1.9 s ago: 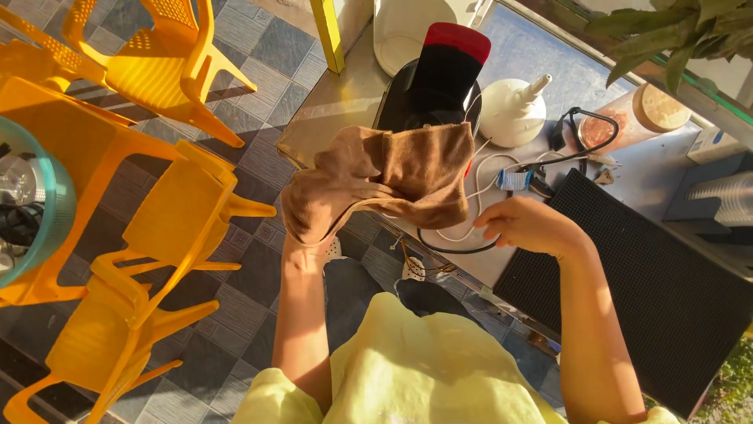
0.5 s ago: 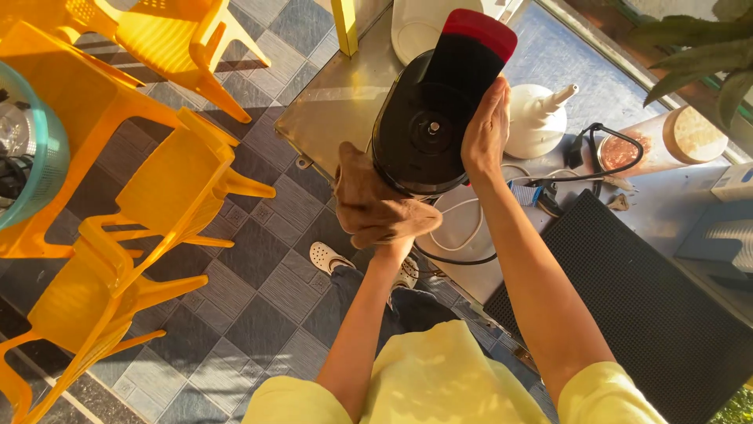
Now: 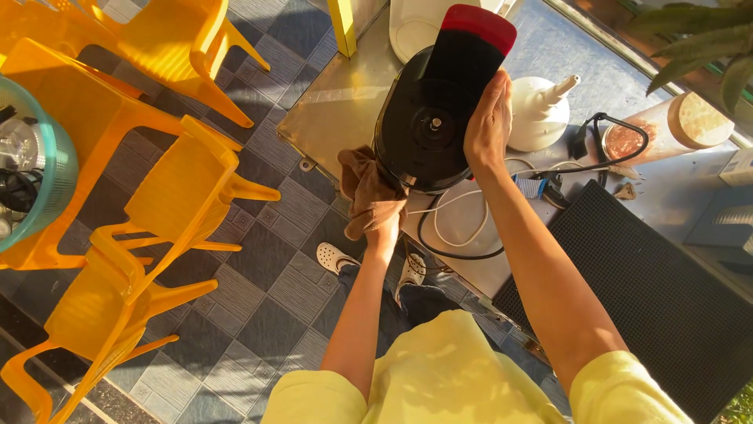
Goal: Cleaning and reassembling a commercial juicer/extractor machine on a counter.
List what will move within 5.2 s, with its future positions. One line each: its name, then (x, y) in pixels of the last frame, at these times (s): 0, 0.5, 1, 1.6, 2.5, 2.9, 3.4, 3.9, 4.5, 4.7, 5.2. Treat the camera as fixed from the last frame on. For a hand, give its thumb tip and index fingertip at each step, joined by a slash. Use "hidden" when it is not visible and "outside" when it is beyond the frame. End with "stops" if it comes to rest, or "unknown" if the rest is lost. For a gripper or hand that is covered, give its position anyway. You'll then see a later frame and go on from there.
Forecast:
brown cleaning cloth: (369, 191) (397, 202) (393, 199) (393, 182) (370, 93) (357, 157) (396, 96) (390, 114) (381, 139) (417, 88) (512, 101)
black and red juicer motor base: (435, 118) (445, 111) (446, 113) (442, 115) (440, 126) (433, 141) (432, 146) (435, 152) (438, 148) (436, 148) (424, 151)
left hand: (408, 192)/(391, 177) (467, 189)/(455, 179) (447, 191)/(434, 179) (449, 193)/(443, 189) (382, 116)/(398, 136) (370, 152)/(392, 153) (386, 91)/(404, 99) (427, 68)/(431, 90) (490, 72)/(482, 99) (406, 87)/(405, 110) (489, 85)/(496, 102)
right hand: (503, 74)/(491, 63) (510, 72)/(498, 53) (507, 75)/(500, 55) (507, 79)/(497, 65) (507, 94)/(505, 82) (496, 108)/(488, 98) (498, 130)/(489, 126) (503, 126)/(494, 116) (502, 124)/(499, 111) (499, 127)/(526, 112) (505, 132)/(526, 122)

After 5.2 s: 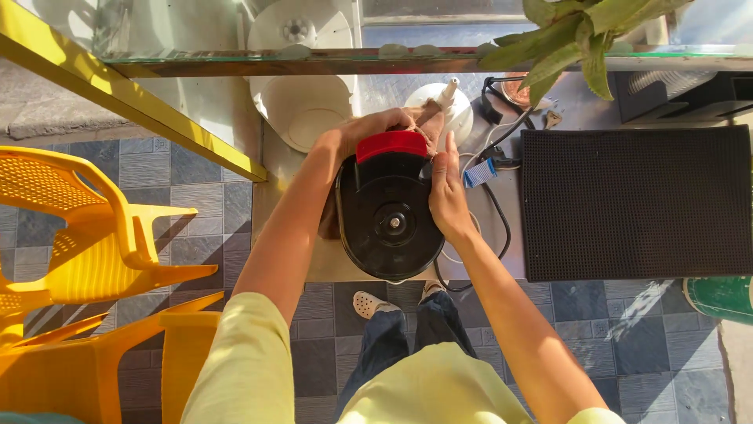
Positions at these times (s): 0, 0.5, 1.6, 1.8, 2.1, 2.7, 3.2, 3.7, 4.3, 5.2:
brown cleaning cloth: (428, 121) (331, 170) (339, 177) (326, 193) (330, 205) (339, 163) (334, 191) (336, 248) (341, 209) (334, 238)
left hand: (403, 122)/(416, 128) (337, 205)/(344, 196) (347, 188)/(371, 187) (334, 208)/(356, 199) (346, 214)/(361, 219) (361, 172)/(361, 179) (357, 196)/(357, 197) (353, 266)/(366, 279) (347, 234)/(365, 222) (338, 250)/(342, 220)
right hand: (443, 152)/(450, 130) (437, 148)/(452, 127) (451, 153)/(442, 146) (452, 153)/(443, 148) (448, 153)/(438, 149) (447, 154)/(440, 149) (449, 154)/(443, 148) (452, 157)/(441, 153) (457, 159)/(445, 150) (449, 152)/(434, 146)

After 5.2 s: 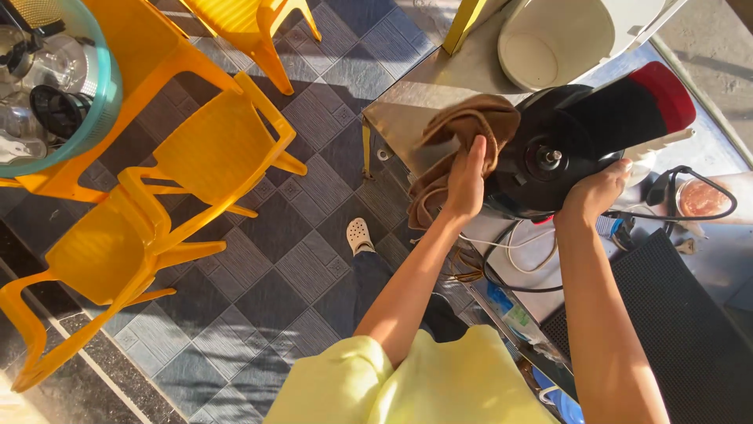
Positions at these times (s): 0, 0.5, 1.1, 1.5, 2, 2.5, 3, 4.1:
brown cleaning cloth: (465, 135) (453, 224) (450, 203) (452, 212) (459, 212) (467, 232) (537, 284) (570, 247)
black and red juicer motor base: (547, 151) (545, 161) (569, 163) (573, 154) (569, 152) (583, 159) (583, 159) (590, 146)
left hand: (465, 144)/(479, 131) (482, 238)/(494, 261) (469, 211)/(479, 234) (474, 216)/(490, 241) (485, 207)/(494, 232) (489, 216)/(478, 243) (581, 284)/(536, 282) (600, 97)/(560, 83)
right hand: (627, 162)/(609, 151) (637, 162)/(618, 150) (619, 197)/(600, 177) (593, 200)/(590, 181) (599, 189)/(578, 172) (560, 237)/(555, 217) (549, 279)/(540, 265) (565, 206)/(562, 202)

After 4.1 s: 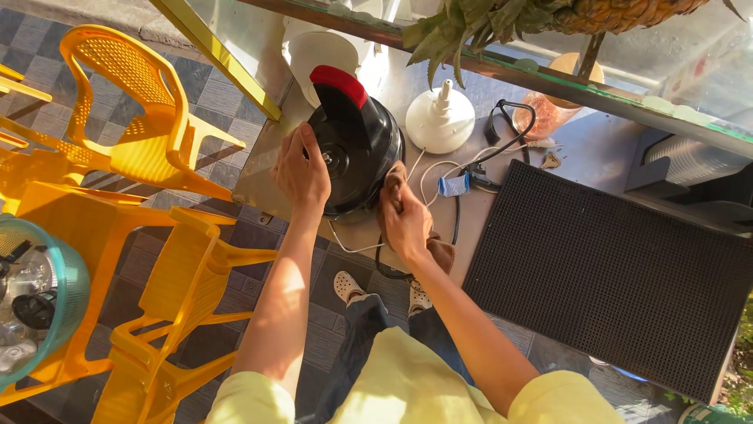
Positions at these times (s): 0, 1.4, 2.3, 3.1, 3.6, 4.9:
brown cleaning cloth: (414, 224) (416, 213) (391, 218) (435, 227) (559, 258) (561, 280)
black and red juicer motor base: (351, 151) (353, 145) (350, 150) (349, 155) (343, 154) (426, 194)
left hand: (305, 127)/(307, 123) (307, 124)/(310, 117) (306, 125)/(311, 120) (303, 130)/(304, 123) (286, 131)/(300, 126) (359, 203)/(365, 190)
right hand: (383, 196)/(388, 193) (411, 201)/(407, 186) (385, 208)/(389, 191) (450, 193)/(451, 178) (512, 198)/(539, 176) (501, 142)/(463, 141)

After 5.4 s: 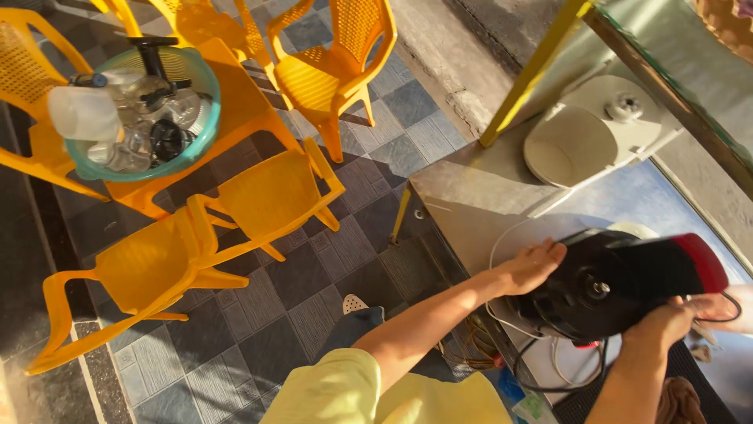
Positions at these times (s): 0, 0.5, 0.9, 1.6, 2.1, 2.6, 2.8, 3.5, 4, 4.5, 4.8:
black and red juicer motor base: (594, 286) hidden hidden hidden hidden hidden hidden (589, 253) stops
clear plastic juicer bowl with spout: (161, 104) (161, 104) (161, 104) (198, 86) (176, 59) (179, 51) (207, 47) (385, 147) (499, 304) (547, 360) (632, 259)
left hand: (562, 255)/(554, 242) (448, 163)/(458, 159) (244, 138)/(248, 133) (193, 136)/(196, 130) (185, 85)/(139, 63) (168, 47)/(130, 23) (195, 60)/(209, 61) (374, 132)/(408, 144) (487, 264)/(515, 258) (522, 314)/(557, 294) (568, 241)/(579, 212)
right hand: (713, 302)/(674, 269) (540, 157)/(543, 145) (258, 93)/(253, 80) (230, 114)/(211, 92) (186, 73)/(185, 59) (188, 6)/(196, 24) (269, 1)/(258, 26) (456, 164)/(455, 146) (558, 270)/(550, 279) (608, 307)/(607, 313) (702, 313)/(678, 286)

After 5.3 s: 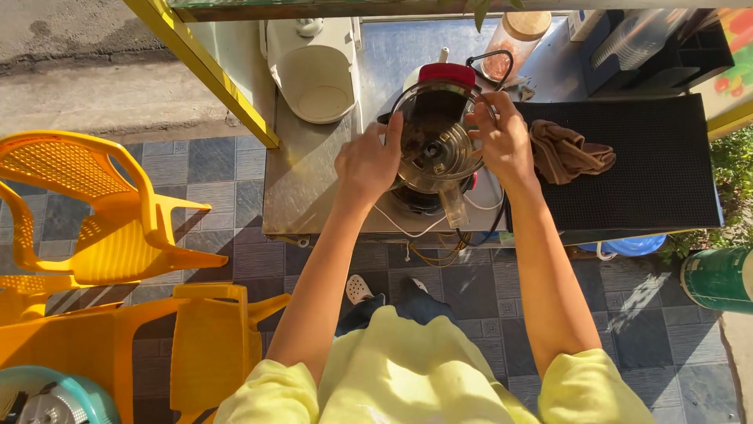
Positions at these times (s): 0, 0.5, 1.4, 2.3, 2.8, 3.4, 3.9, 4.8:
black and steel juicer strainer: outside outside outside (75, 384) outside outside outside outside
black ring-shaped wiper frame: hidden hidden hidden (84, 420) (84, 420) (113, 403) outside outside
left hand: (403, 125)/(393, 143) (386, 105)/(400, 105) (160, 309)/(145, 311) outside outside outside outside outside
right hand: (476, 109)/(475, 106) (471, 116)/(472, 112) (186, 264)/(178, 255) (100, 357)/(105, 356) (90, 387)/(105, 389) (142, 391)/(145, 383) (81, 383)/(70, 397) outside/(9, 418)

